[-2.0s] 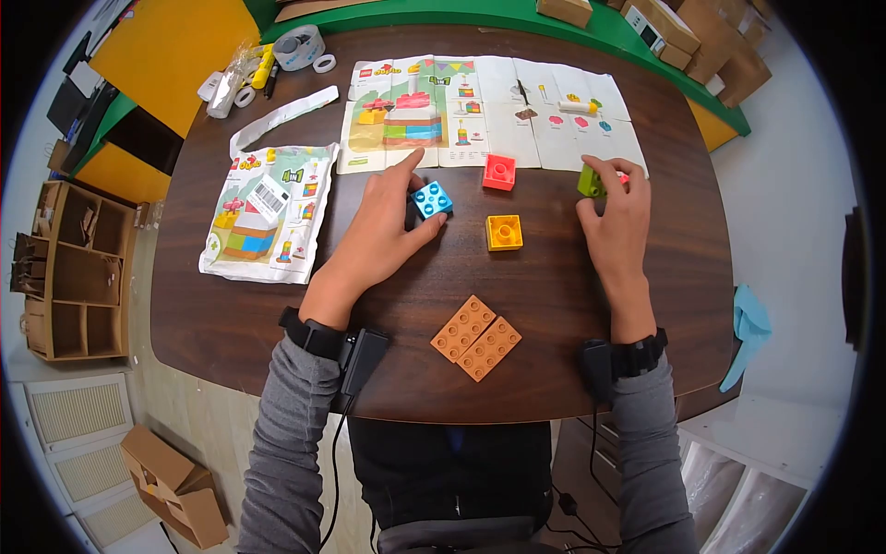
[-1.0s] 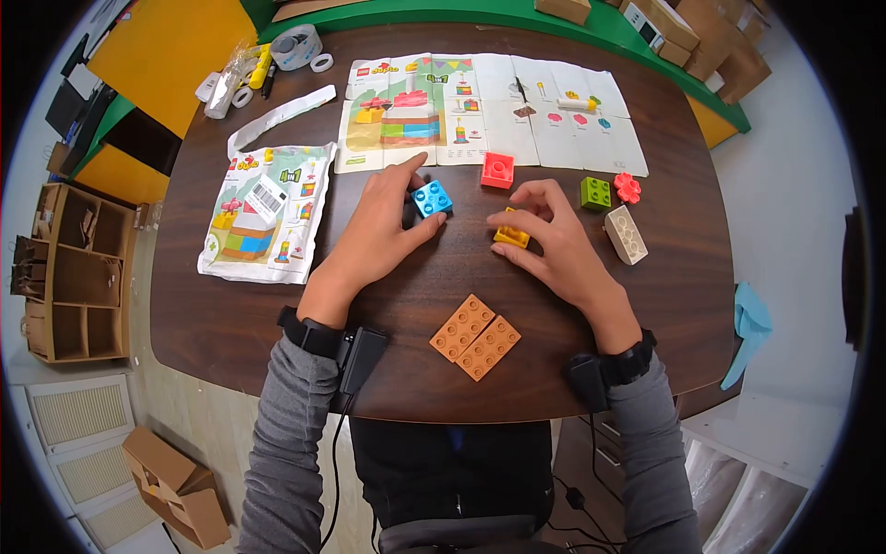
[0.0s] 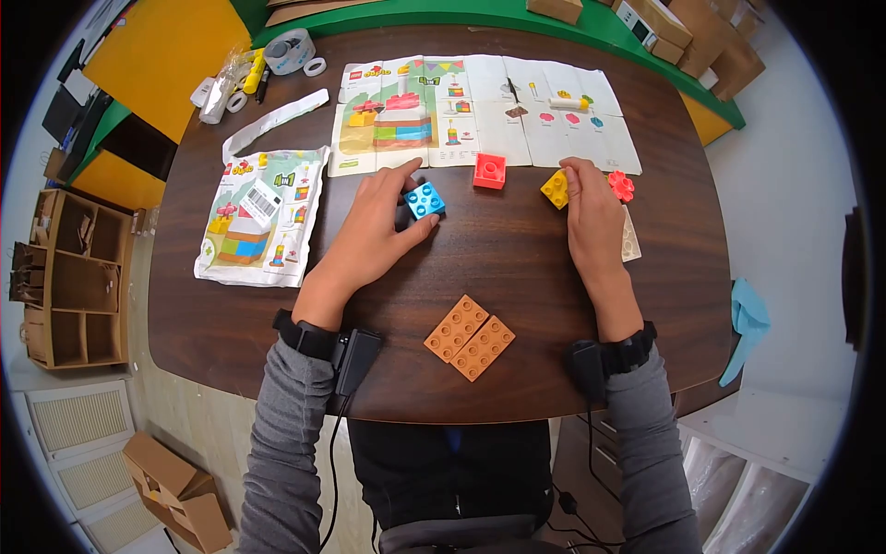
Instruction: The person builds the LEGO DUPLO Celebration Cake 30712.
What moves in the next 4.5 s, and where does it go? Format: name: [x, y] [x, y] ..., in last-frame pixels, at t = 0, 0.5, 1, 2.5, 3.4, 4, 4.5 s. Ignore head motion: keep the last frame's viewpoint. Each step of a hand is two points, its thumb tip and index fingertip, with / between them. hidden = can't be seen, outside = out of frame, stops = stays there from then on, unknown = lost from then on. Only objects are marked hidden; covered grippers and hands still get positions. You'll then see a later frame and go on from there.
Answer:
yellow square brick: [556, 190] [533, 230] [554, 215] [569, 177] stops
coral red square brick: [489, 172] [489, 172] [489, 172] [520, 295] [535, 276] stops
coral red flower piece: [620, 186] [620, 186] [620, 186] [620, 186] [620, 186] [620, 186] [616, 204]
right hand: [566, 168]/[565, 163] [601, 165]/[605, 152] [533, 216]/[544, 206] [518, 299]/[514, 281] [498, 262]/[497, 237] [421, 372]/[403, 315] [598, 178]/[607, 144]

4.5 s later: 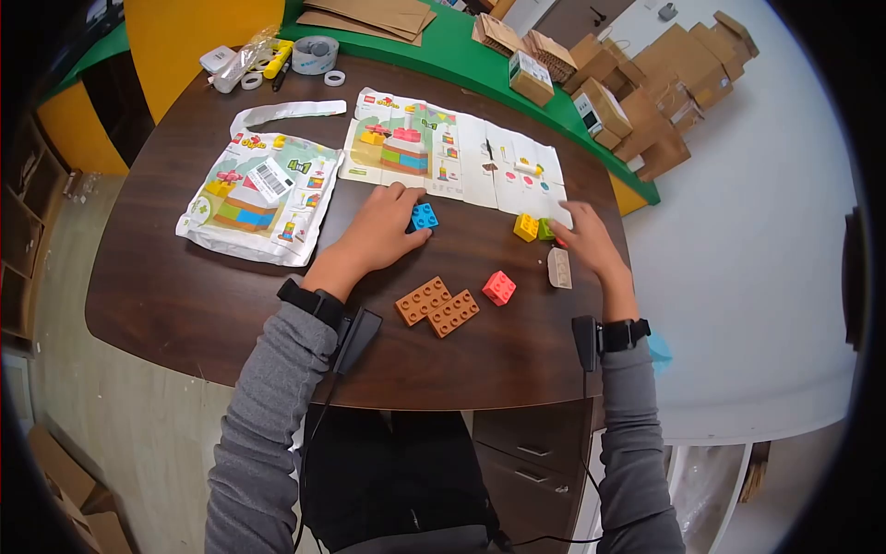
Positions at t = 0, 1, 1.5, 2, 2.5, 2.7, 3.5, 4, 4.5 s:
blue square brick: [424, 217] [424, 217] [424, 217] [422, 215] [398, 169] [399, 170] [460, 207] [579, 237] [567, 242]
coral red flower piece: [561, 242] [477, 279] stops
white curved brick: [559, 269] [559, 269] [561, 281] [479, 216] [431, 216] [435, 204] [427, 242] [427, 235] [416, 224]
left hand: [423, 230]/[421, 190] [424, 231]/[423, 194] [425, 232]/[421, 193] [423, 225]/[421, 185] [408, 177]/[392, 142] [410, 178]/[398, 139] [452, 232]/[446, 163] [438, 262]/[446, 216] [436, 245]/[435, 196]
right hand: [549, 224]/[557, 201] [475, 293]/[475, 264] [549, 290]/[551, 254] [474, 226]/[466, 180] [425, 225]/[421, 197] [421, 201]/[426, 180] [442, 199]/[445, 184] [568, 226]/[571, 218] [554, 241]/[574, 214]

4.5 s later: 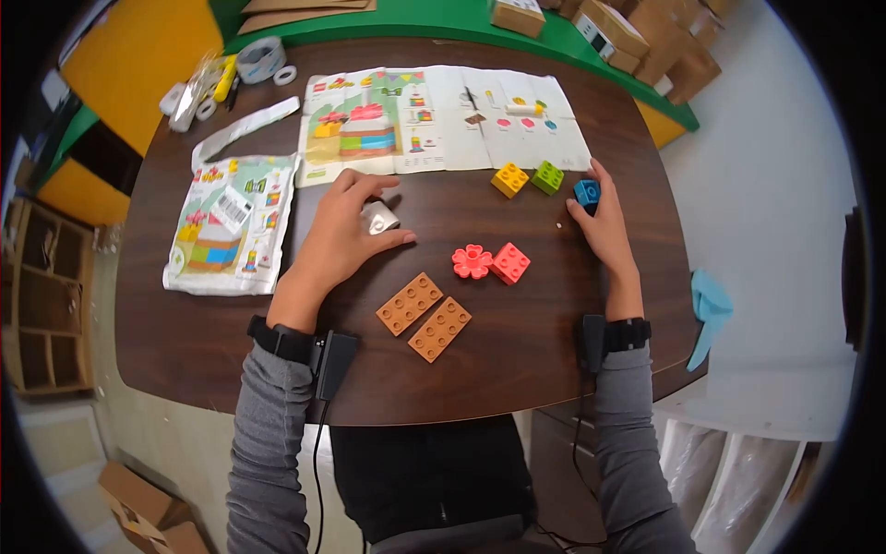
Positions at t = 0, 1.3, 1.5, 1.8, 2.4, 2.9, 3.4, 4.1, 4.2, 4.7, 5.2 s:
blue square brick: [587, 194] hidden hidden hidden hidden hidden [578, 189] [555, 220] [521, 257] [500, 272] [497, 283]
coral red square brick: [509, 263] [509, 263] [509, 263] [544, 271] [570, 271] stops
white curved brick: [379, 217] [410, 200] stops
brown 2x4 plate: [410, 303] [410, 303] [414, 297] [421, 286] [383, 299] [442, 272] [429, 273] [457, 277] [460, 277] hidden hidden
brown 2x4 plate: [440, 330] [440, 330] [440, 330] [443, 325] [449, 316] [493, 290] [486, 278] [497, 282] [492, 288] [482, 281] [478, 286]
left hand: [409, 236]/[397, 178] [542, 231]/[543, 174] [519, 277]/[517, 204] [535, 303]/[548, 237] [471, 354]/[449, 262] [497, 325]/[508, 260] [478, 306]/[496, 252] [486, 320]/[495, 238] [488, 320]/[492, 237] [481, 296]/[475, 254] [468, 304]/[467, 261]
right hand: [571, 196]/[591, 157] [588, 177]/[587, 176] [588, 175]/[590, 176] [600, 165]/[598, 164] [599, 163]/[594, 163] [593, 164]/[589, 164] [569, 174]/[584, 166] [535, 215]/[554, 192] [507, 253]/[519, 230] [476, 284]/[491, 252] [469, 307]/[488, 258]

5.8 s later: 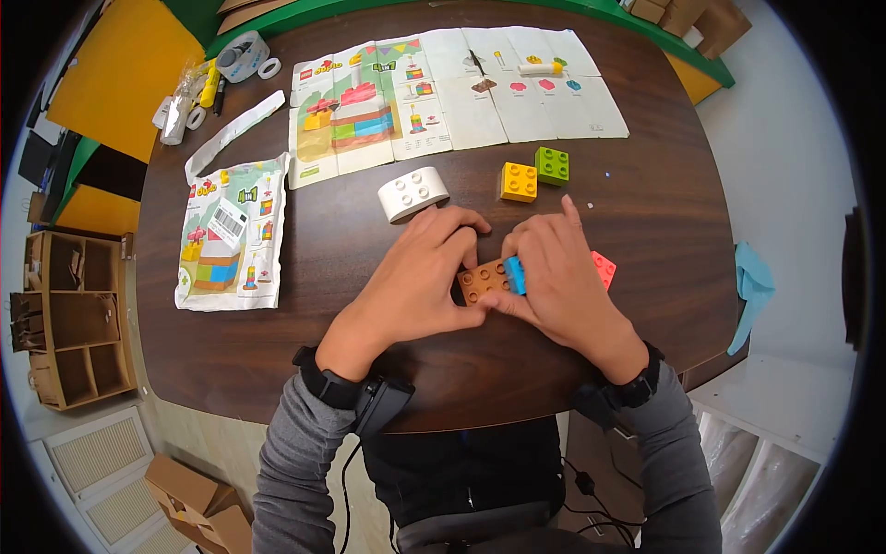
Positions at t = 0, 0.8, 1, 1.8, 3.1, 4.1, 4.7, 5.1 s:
green square brick: [552, 166] [552, 166] [552, 166] [552, 166] [552, 166] [526, 223] [493, 276] [495, 271]
left hand: [480, 303]/[464, 267] [483, 295]/[469, 258] [480, 295]/[467, 258] [483, 295]/[467, 258] [478, 287]/[466, 255] [486, 290]/[473, 250] stops
right hand: [478, 304]/[510, 248] [467, 306]/[497, 249] [472, 303]/[501, 247] [476, 303]/[506, 243] [472, 312]/[490, 227] [520, 236]/[537, 184] [491, 295]/[491, 267] [499, 290]/[497, 263]

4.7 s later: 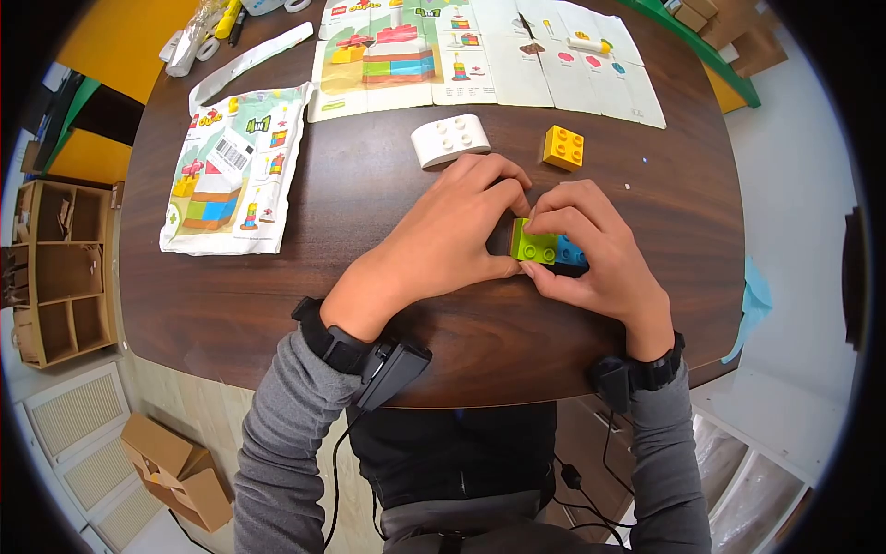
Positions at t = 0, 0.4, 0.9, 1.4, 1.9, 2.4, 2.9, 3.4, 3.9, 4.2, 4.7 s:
blue square brick: [570, 252] [570, 252] [570, 252] [570, 252] [570, 252] [558, 208] [552, 194] [552, 194] [547, 195] [543, 195] [550, 203]
green square brick: [534, 241] [537, 235] [533, 233] [535, 229] [538, 231] [518, 211] [517, 200] [517, 200] hidden hidden hidden
yellow square brick: [562, 148] [562, 148] [562, 148] [562, 148] [562, 148] [562, 148] [579, 155] [599, 153] stops
brown 2x4 plate: hidden hidden hidden [493, 219] [477, 208] [461, 198] [443, 187] [416, 187] [515, 221] [509, 203] [517, 206]
left hand: [512, 255]/[516, 209] [514, 255]/[516, 210] [519, 255]/[524, 202] [497, 234]/[536, 183] [506, 212]/[522, 179] [514, 232]/[497, 191] [508, 216]/[464, 166] [443, 200]/[412, 170] [516, 228]/[547, 171] [526, 222]/[524, 167] [524, 235]/[531, 172]
right hand: [531, 261]/[538, 229] [539, 257]/[544, 226] [536, 256]/[535, 220] [536, 245]/[539, 209] [595, 169]/[599, 143] [586, 170]/[590, 138] [588, 170]/[595, 150] [625, 155]/[633, 142] [555, 211]/[551, 189] [554, 214]/[550, 166] [540, 227]/[542, 169]

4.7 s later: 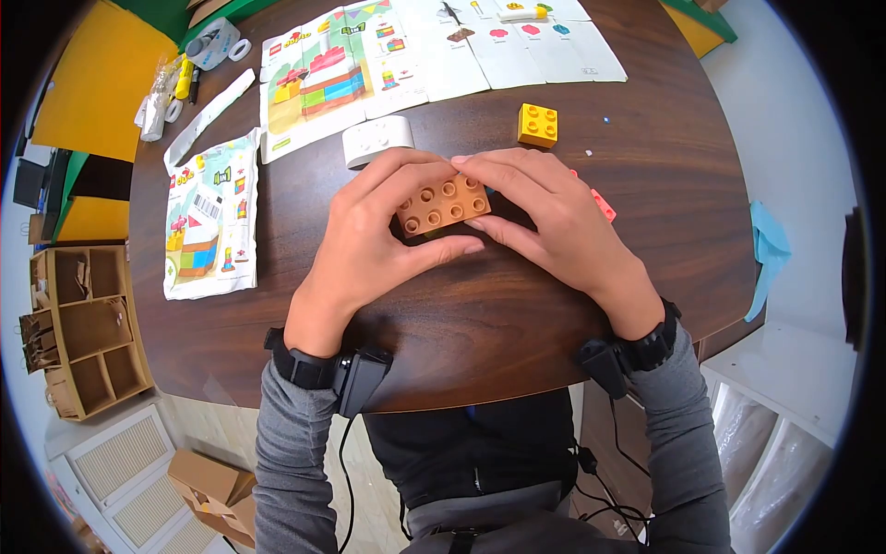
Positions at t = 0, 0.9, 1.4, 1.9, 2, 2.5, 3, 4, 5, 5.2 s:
blue square brick: [489, 191] hidden hidden [477, 228] [475, 226] [472, 229] [469, 225] [463, 218] [469, 222] [478, 224]
white curved brick: [377, 140] [377, 140] [377, 140] [377, 140] [377, 140] [377, 140] [389, 147] [458, 188] [458, 193] [457, 195]
brown 2x4 plate: [443, 205] [452, 194] [458, 197] [459, 206] [460, 204] [459, 206] [442, 225] [404, 194] hidden hidden
left hand: [464, 230]/[452, 167] [433, 217]/[442, 160] [437, 223]/[443, 168] [447, 235]/[450, 177] [447, 233]/[448, 177] [453, 231]/[449, 178] [386, 168]/[374, 117] [429, 225]/[423, 161] [449, 229]/[450, 164] [448, 229]/[447, 169]
right hand: [481, 219]/[461, 161] [486, 216]/[466, 171] [492, 220]/[474, 174] [497, 230]/[479, 184] [494, 227]/[479, 181] [487, 230]/[476, 183] [476, 245]/[461, 186] [486, 216]/[478, 158] [490, 215]/[477, 167] [510, 171]/[504, 134]

